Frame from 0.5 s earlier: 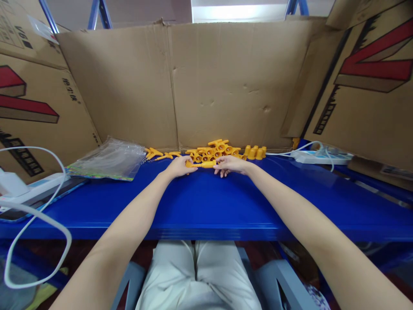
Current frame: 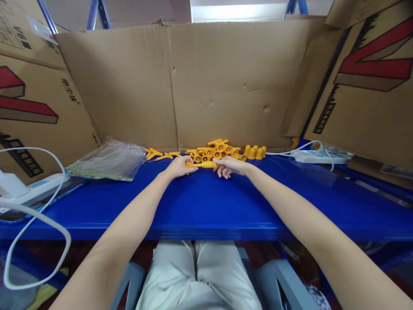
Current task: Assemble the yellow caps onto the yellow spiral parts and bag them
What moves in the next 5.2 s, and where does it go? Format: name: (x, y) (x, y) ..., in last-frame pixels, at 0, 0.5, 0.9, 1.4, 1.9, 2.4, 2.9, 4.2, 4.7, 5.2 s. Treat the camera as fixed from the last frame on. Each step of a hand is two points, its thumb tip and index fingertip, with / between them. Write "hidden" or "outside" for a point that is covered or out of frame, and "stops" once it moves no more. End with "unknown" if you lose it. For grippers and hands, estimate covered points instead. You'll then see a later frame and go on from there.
yellow spiral part with handle: (193, 165) (193, 166) (193, 165) (193, 165) (193, 164) (211, 148) (236, 127) (217, 140) stops
yellow cap: (209, 164) (208, 165) (208, 165) (208, 165) (209, 163) (226, 144) (243, 139) (226, 145) stops
left hand: (198, 169)/(192, 165) (198, 169)/(192, 166) (198, 170)/(192, 166) (198, 169)/(192, 166) (198, 168)/(192, 165) (198, 164)/(194, 153) (196, 167)/(195, 161) (196, 169)/(196, 164) stops
right hand: (212, 160)/(216, 171) (215, 154)/(214, 167) (214, 165)/(216, 167) (214, 165)/(217, 167) (213, 159)/(214, 162) (229, 141)/(229, 139) (239, 141)/(238, 135) (222, 148)/(218, 139) (251, 155)/(247, 151) (248, 160)/(251, 156)

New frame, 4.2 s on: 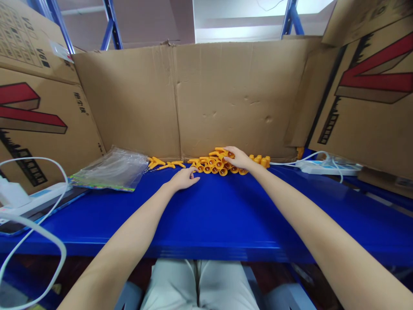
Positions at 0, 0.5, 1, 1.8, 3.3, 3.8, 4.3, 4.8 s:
yellow spiral part with handle: (178, 163) (178, 163) (178, 163) (178, 164) (177, 170) (185, 174) (181, 178) (183, 178)
yellow cap: (255, 164) (255, 164) (258, 164) (258, 167) (259, 167) (258, 167) (258, 166) (244, 152)
left hand: (199, 179)/(199, 173) (199, 179)/(199, 174) (198, 179)/(198, 176) (177, 171)/(178, 165) (182, 160)/(183, 160) (186, 177)/(189, 176) (188, 173)/(183, 169) (180, 180)/(179, 177)
right hand: (225, 157)/(221, 149) (254, 165)/(250, 161) (252, 170)/(255, 166) (252, 173)/(256, 171) (253, 174)/(255, 170) (252, 173)/(255, 170) (253, 171)/(255, 168) (240, 155)/(241, 149)

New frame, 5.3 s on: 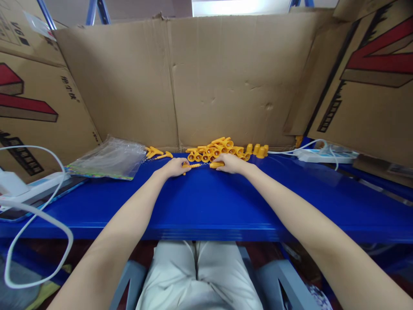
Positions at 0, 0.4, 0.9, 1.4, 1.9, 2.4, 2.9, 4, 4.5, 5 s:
yellow cap: (217, 164) (217, 163) (212, 164) (212, 162) (210, 163) stops
right hand: (216, 169)/(211, 164) (217, 168)/(211, 163) (211, 169)/(207, 164) (211, 166)/(205, 159) (209, 166)/(204, 162) (209, 158)/(215, 168) (210, 165)/(214, 164) (209, 162)/(217, 168) (210, 166)/(211, 165) (210, 166)/(213, 168)

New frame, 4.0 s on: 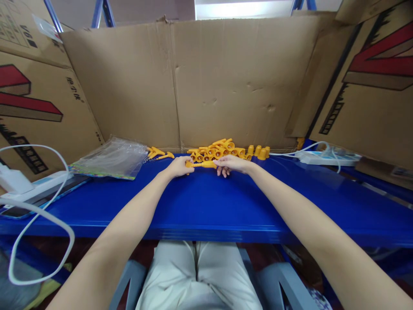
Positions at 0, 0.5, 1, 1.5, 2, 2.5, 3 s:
right hand: (210, 163)/(218, 169) (212, 167)/(212, 166) (211, 167)/(215, 169) (211, 158)/(216, 171) (213, 156)/(217, 171) (215, 153)/(213, 165) (211, 162)/(211, 162)

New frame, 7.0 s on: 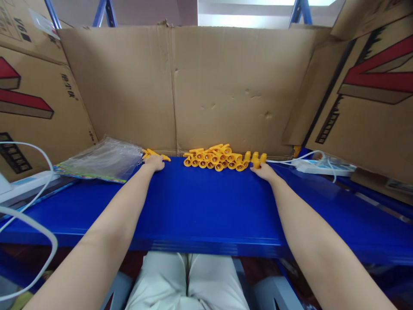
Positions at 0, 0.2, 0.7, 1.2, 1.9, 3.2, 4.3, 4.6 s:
yellow spiral part with handle: (163, 158) (166, 159) (168, 166) (175, 170) (180, 170) (186, 170) stops
yellow cap: (256, 163) (256, 163) (256, 164) (240, 166) (212, 169) (204, 168) stops
left hand: (164, 164)/(164, 160) (164, 165)/(166, 161) (165, 168)/(167, 165) (169, 171)/(171, 169) (178, 173)/(179, 170) (184, 174)/(186, 171) stops

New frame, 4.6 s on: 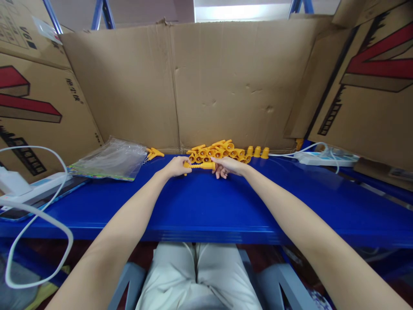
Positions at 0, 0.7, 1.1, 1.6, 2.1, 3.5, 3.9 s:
left hand: (190, 170)/(190, 167) (194, 171)/(190, 166) (195, 170)/(190, 167) (196, 170)/(190, 166) (197, 170)/(190, 167) (201, 170)/(194, 165) (201, 170)/(194, 165)
right hand: (210, 157)/(214, 172) (211, 156)/(213, 172) (210, 167)/(212, 163) (210, 165)/(215, 169) (208, 171)/(207, 163) (207, 165)/(213, 171) (207, 165)/(211, 170)

